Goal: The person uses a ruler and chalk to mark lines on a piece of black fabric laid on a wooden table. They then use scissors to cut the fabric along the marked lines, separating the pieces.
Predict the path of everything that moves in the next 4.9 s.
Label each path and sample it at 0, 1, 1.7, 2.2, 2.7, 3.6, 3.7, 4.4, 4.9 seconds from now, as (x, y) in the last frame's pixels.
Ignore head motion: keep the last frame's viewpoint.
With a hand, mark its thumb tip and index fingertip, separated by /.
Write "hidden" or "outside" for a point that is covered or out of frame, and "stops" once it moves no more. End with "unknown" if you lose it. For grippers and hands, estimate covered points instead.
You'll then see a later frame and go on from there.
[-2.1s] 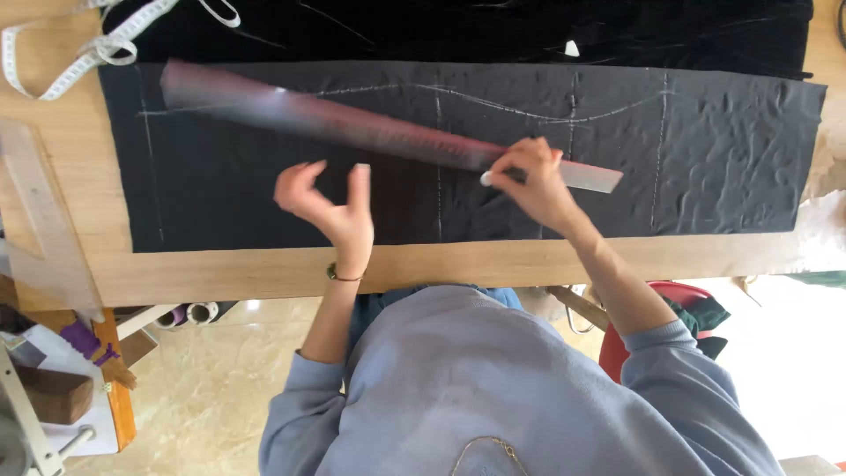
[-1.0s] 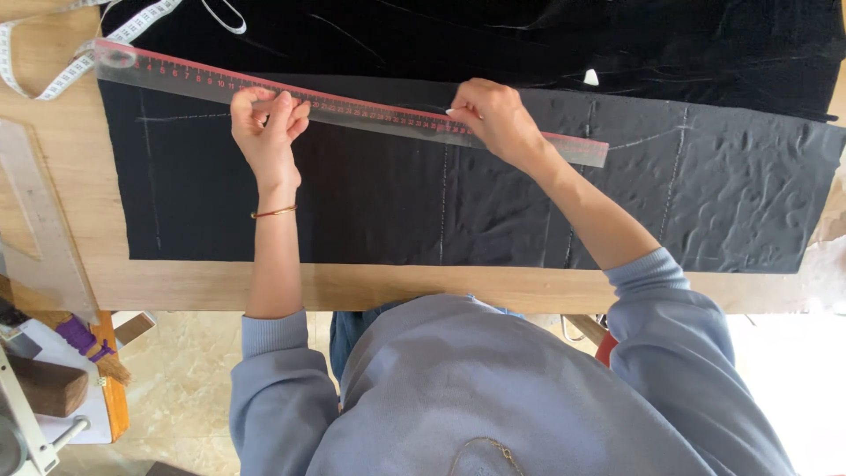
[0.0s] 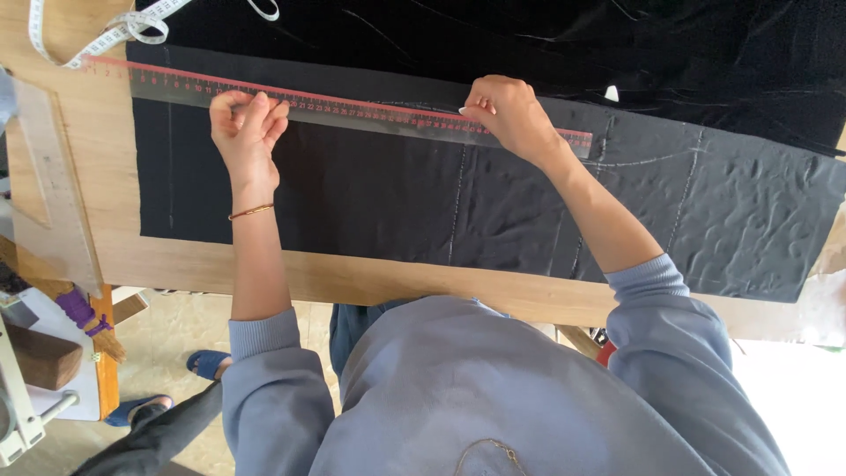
clear ruler with red scale: (338, 112) (385, 213) (439, 138) (432, 119) (429, 153) (415, 254) (397, 236) (302, 116) (298, 114)
white tailor's chalk: (464, 111) (476, 249) (560, 149) (521, 130) (496, 104) (475, 275) (470, 243) (448, 113) (385, 106)
left hand: (265, 92)/(247, 104) (286, 204)/(272, 206) (373, 116)/(366, 117) (377, 92)/(368, 95) (360, 146)/(347, 150) (341, 244)/(340, 237) (322, 232)/(318, 225) (239, 101)/(228, 107) (242, 102)/(230, 110)
right hand: (463, 110)/(472, 117) (474, 251)/(486, 245) (562, 145)/(567, 157) (521, 131)/(531, 137) (498, 103)/(505, 110) (473, 277)/(481, 272) (470, 243)/(475, 238) (456, 111)/(448, 112) (389, 106)/(387, 108)

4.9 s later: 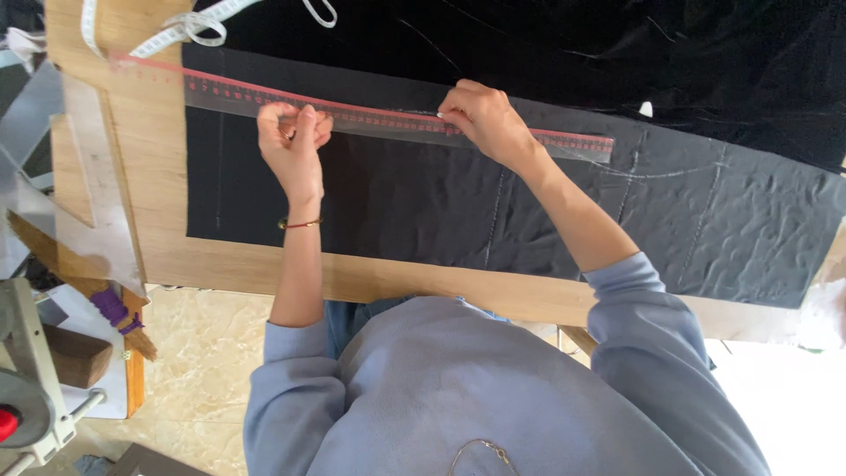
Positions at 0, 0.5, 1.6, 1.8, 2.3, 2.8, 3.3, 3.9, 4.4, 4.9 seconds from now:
clear ruler with red scale: (360, 122) (374, 128) (674, 168) (690, 176) (312, 233) (173, 201) (182, 198) (173, 218) (184, 218) (170, 228)
white tailor's chalk: (442, 115) (380, 104) (681, 280) (688, 288) (429, 305) (268, 165) (218, 95) (213, 92) (211, 151) (256, 311)
left hand: (307, 108)/(295, 116) (312, 115)/(303, 125) (398, 202)/(372, 162) (323, 186)/(287, 159) (262, 237)/(263, 193) (177, 220)/(160, 189) (187, 213)/(166, 176) (176, 214)/(160, 175) (190, 213)/(170, 176) (168, 236)/(143, 196)
right hand: (445, 115)/(444, 117) (379, 101)/(382, 104) (689, 275)/(686, 278) (696, 286)/(691, 291) (426, 304)/(433, 304) (268, 165)/(268, 155) (215, 90)/(220, 89) (215, 88)/(215, 91) (222, 148)/(211, 152) (260, 312)/(251, 296)

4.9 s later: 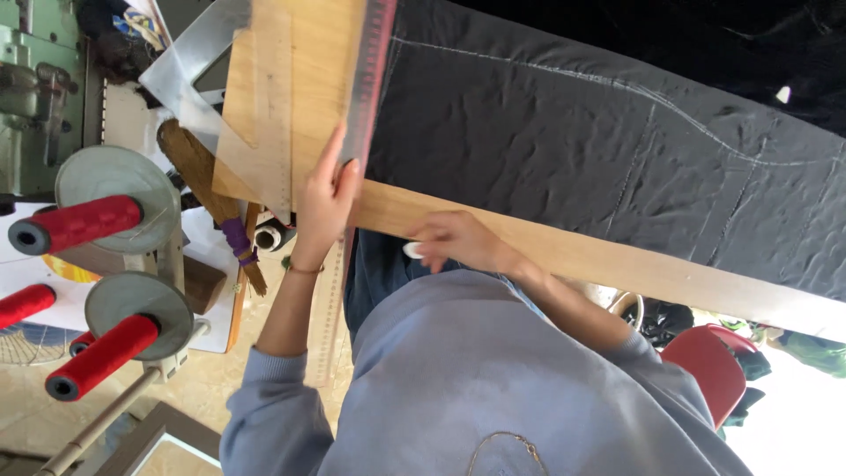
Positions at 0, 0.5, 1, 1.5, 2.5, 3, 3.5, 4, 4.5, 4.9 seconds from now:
clear ruler with red scale: (353, 159) (529, 178) outside outside outside (786, 339) (772, 358) (775, 346) (784, 355) (829, 318)
white tailor's chalk: (412, 250) (566, 303) (765, 385) (820, 350) outside outside outside outside outside outside
left hand: (349, 166)/(338, 124) (530, 216)/(529, 194) outside outside outside (753, 337)/(754, 322) (700, 360)/(704, 349) (691, 383)/(691, 365) (722, 401)/(704, 381) (803, 381)/(776, 359)
right hand: (418, 251)/(406, 236) (569, 302)/(562, 298) (773, 385)/(759, 385) (827, 348)/(814, 347) outside outside outside outside outside outside

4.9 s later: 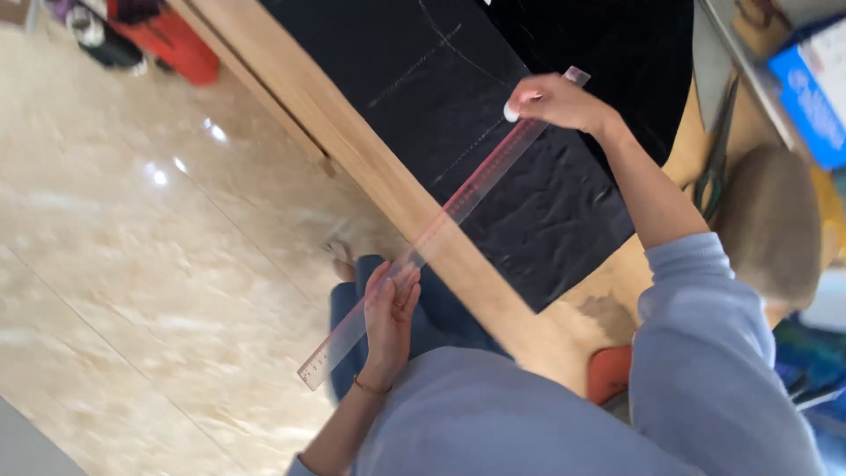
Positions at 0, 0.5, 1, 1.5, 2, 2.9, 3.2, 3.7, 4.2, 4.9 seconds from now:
clear ruler with red scale: (446, 225) (472, 229) (464, 231) (468, 223) (464, 225) (464, 208) (460, 207) (453, 204) (446, 264) (463, 209)
white tailor's chalk: (510, 112) (546, 80) (530, 95) (529, 95) (529, 94) (506, 137) (483, 165) (401, 248) (450, 293) (532, 69)
left hand: (387, 282)/(388, 264) (442, 279)/(439, 269) (436, 276)/(434, 265) (439, 271)/(436, 261) (439, 269)/(435, 257) (422, 259)/(424, 250) (413, 251)/(421, 240) (404, 251)/(412, 238) (380, 306)/(380, 292) (417, 273)/(412, 261)
right hand: (515, 108)/(509, 113) (542, 82)/(547, 84) (535, 93)/(542, 92) (549, 80)/(547, 91) (549, 74)/(549, 90) (507, 134)/(515, 137) (484, 163)/(491, 165) (406, 251)/(412, 251) (451, 298)/(449, 296) (531, 71)/(533, 72)

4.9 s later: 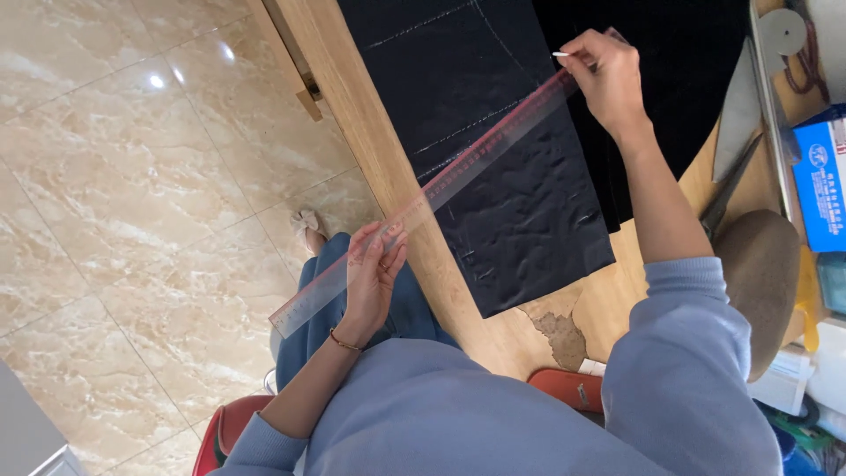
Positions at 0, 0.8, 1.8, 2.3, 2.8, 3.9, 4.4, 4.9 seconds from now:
clear ruler with red scale: (446, 185) (447, 206) (450, 194) (447, 189) (442, 185) (139, 91) outside outside
white tailor's chalk: (560, 54) (540, 86) (501, 128) (468, 152) (424, 178) (286, 192) (306, 103) (343, 50)
left hand: (377, 240)/(377, 226) (398, 251)/(398, 240) (386, 232)/(389, 223) (377, 222)/(385, 214) (373, 212)/(375, 205) (104, 101)/(127, 101) (310, 19)/(320, 43) outside
right hand: (559, 56)/(561, 57) (552, 83)/(554, 87) (506, 124)/(517, 129) (472, 154)/(477, 156) (425, 180)/(432, 184) (248, 173)/(260, 170) (292, 57)/(302, 62) outside/(359, 8)

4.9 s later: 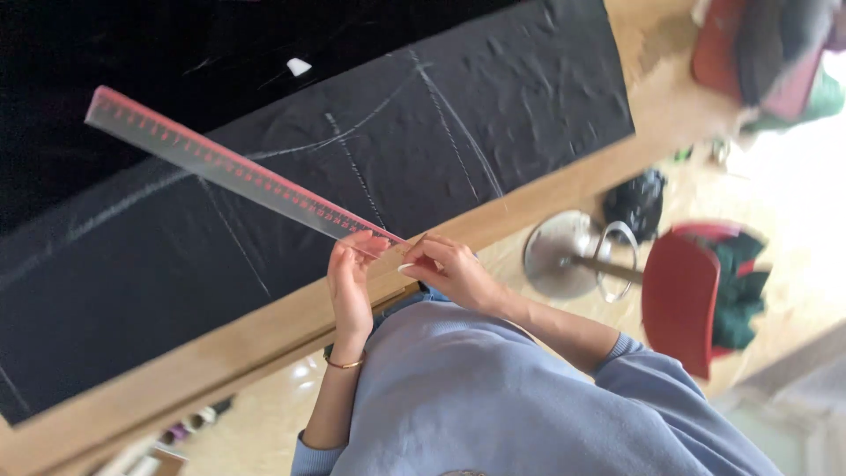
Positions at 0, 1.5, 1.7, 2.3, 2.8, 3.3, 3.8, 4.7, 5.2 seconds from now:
clear ruler with red scale: (264, 186) (489, 20) outside (601, 76) stops
white tailor's chalk: (406, 267) (512, 51) (519, 32) (518, 28) (518, 28) hidden hidden hidden hidden
large green-handled scissors: outside outside outside outside outside (560, 203) (567, 263) (550, 232) (549, 222)
left hand: (347, 247)/(371, 234) (417, 209)/(403, 169) (409, 208)/(383, 172) (389, 217)/(355, 189) (391, 215)/(361, 188) (455, 224)/(452, 191) (502, 231)/(505, 209) (492, 204)/(498, 189) (490, 200)/(499, 188)
right hand: (404, 271)/(408, 265) (507, 49)/(515, 42) (511, 31)/(521, 33) outside outside (592, 248)/(548, 219) (585, 292)/(557, 268) (549, 261)/(536, 238) (544, 249)/(534, 234)

